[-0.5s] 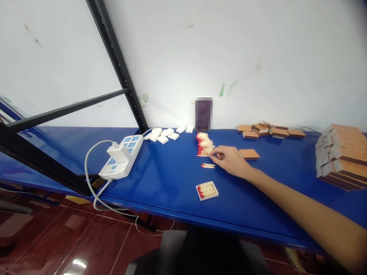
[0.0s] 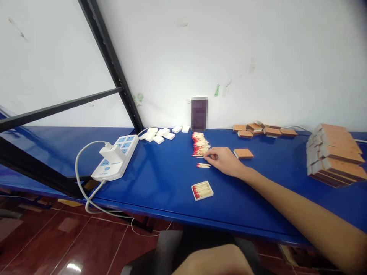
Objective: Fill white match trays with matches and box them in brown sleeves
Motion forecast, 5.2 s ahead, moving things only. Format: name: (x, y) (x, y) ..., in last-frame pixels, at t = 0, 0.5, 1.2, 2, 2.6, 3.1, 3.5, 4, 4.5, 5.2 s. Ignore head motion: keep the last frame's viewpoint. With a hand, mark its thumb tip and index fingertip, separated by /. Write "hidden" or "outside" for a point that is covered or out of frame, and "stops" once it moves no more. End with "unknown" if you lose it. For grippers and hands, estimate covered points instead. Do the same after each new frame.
small bunch of red-tipped matches: (203, 166) (203, 166) (203, 168) (205, 173) (201, 176) (196, 187) (198, 185) (196, 185) hidden hidden
right hand: (205, 157)/(205, 160) (205, 159)/(205, 162) (202, 167)/(202, 171) (208, 172)/(212, 175) (204, 179)/(210, 180) (202, 188)/(205, 191) (200, 187)/(200, 185) (200, 189)/(202, 190) (199, 183)/(203, 182) (239, 158)/(231, 155)

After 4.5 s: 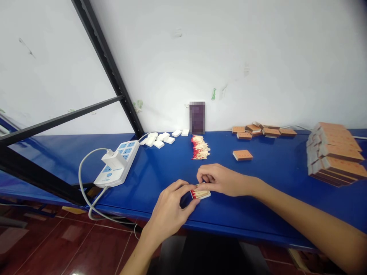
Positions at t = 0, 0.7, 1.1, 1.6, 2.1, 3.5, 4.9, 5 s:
white tray with matches: (200, 193) (198, 189) (194, 185) (191, 194) hidden hidden hidden hidden
brown matchbox sleeve: (243, 155) (236, 156) (207, 181) (201, 190) (198, 204) hidden hidden hidden
left hand: (197, 198)/(200, 189) (196, 196)/(195, 182) (193, 193)/(191, 182) (197, 200)/(192, 181) (204, 215)/(194, 199) (177, 146)/(176, 139) (203, 197)/(200, 205) (220, 240)/(217, 242)
right hand: (199, 187)/(203, 186) (239, 160)/(231, 157) (205, 190)/(192, 174) (200, 204)/(189, 190) (201, 222)/(188, 208) (297, 149)/(289, 142) (211, 155)/(208, 153) (213, 153)/(209, 152)

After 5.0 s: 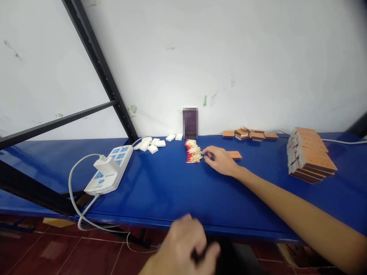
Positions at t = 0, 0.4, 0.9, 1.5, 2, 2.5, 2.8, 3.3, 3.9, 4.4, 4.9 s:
empty white match tray: (207, 256) (211, 246) (215, 234) (195, 198) (194, 200) (191, 202) (194, 200) stops
right hand: (206, 157)/(202, 155) (205, 158)/(203, 156) (202, 159)/(203, 161) (204, 167)/(205, 167) (202, 170)/(204, 170) (208, 174)/(211, 176) (201, 165)/(201, 166) (200, 159)/(201, 163) (204, 168)/(206, 171) (202, 169)/(203, 171) (209, 169)/(207, 170)

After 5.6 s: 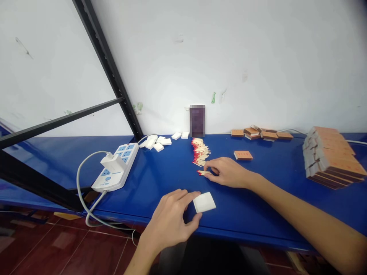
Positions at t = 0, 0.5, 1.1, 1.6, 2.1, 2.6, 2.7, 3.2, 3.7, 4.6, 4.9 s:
right hand: (206, 174)/(207, 174) (199, 160)/(202, 162) (203, 166)/(202, 169) (203, 167)/(201, 170) (217, 168)/(210, 166) (211, 167)/(210, 167) (209, 168)/(210, 169) (209, 175)/(208, 177) (209, 177)/(212, 183) (209, 172)/(209, 175) (211, 180)/(213, 182)

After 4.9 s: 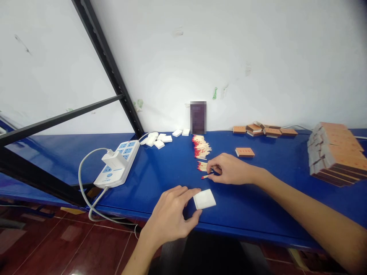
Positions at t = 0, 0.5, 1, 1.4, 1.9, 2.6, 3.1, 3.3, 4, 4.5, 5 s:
right hand: (211, 177)/(213, 179) (208, 168)/(208, 171) (204, 169)/(205, 172) (205, 171)/(209, 175) (206, 170)/(208, 174) (205, 168)/(208, 173) (210, 171)/(210, 175) (210, 173)/(210, 176) (207, 166)/(207, 169) (207, 167)/(209, 170) (208, 171)/(211, 174)

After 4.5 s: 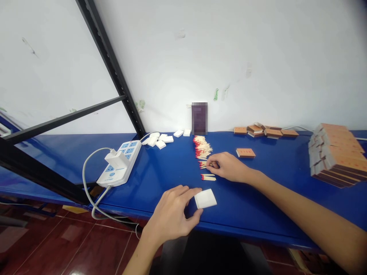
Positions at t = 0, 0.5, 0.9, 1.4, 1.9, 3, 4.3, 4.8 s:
right hand: (208, 167)/(210, 170) (210, 171)/(212, 174) (210, 171)/(212, 175) (211, 167)/(212, 170) (207, 164)/(207, 168) (204, 166)/(206, 171) (205, 177)/(210, 174) (205, 175)/(211, 175)

